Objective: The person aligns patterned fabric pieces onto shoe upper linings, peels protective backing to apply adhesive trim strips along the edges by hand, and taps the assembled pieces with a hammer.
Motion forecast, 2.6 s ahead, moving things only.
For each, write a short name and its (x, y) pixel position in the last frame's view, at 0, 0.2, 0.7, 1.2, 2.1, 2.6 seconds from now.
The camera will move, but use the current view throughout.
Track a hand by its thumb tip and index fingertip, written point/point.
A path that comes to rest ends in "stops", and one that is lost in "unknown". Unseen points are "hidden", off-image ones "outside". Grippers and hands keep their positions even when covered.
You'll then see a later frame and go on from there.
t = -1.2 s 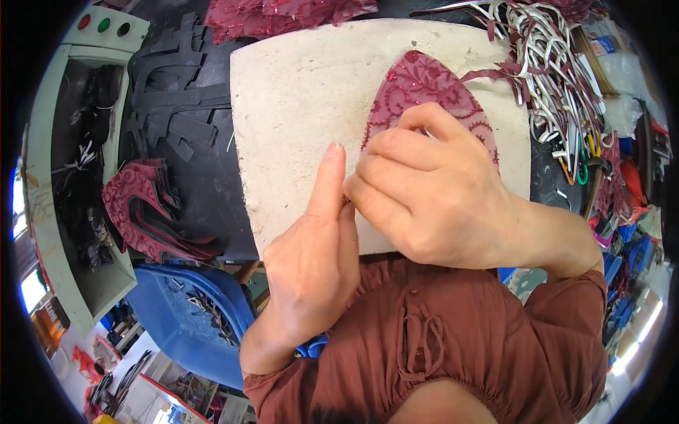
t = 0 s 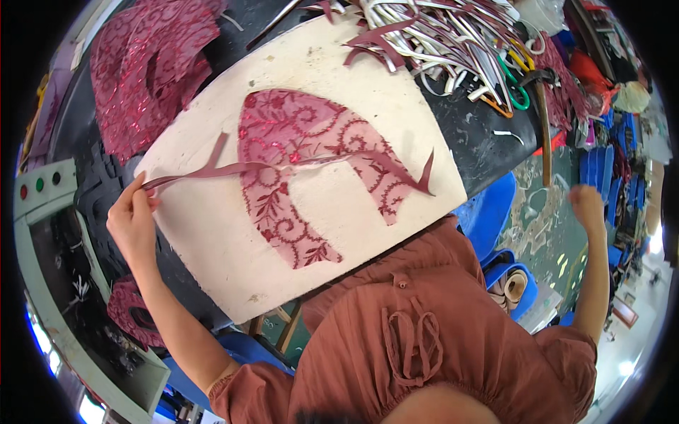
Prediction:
maroon adhesive trim strip: (292, 164) (298, 183) (288, 170) (290, 169) (131, 88) (176, 110)
left hand: (135, 191)/(140, 173) (121, 180)/(102, 167) (373, 259)/(367, 238) (348, 253)/(339, 232) unknown
right hand: (565, 199)/(571, 198) (527, 240)/(527, 228) (411, 237)/(400, 225) (388, 240)/(374, 234) (224, 218)/(220, 130) (120, 223)/(131, 219)

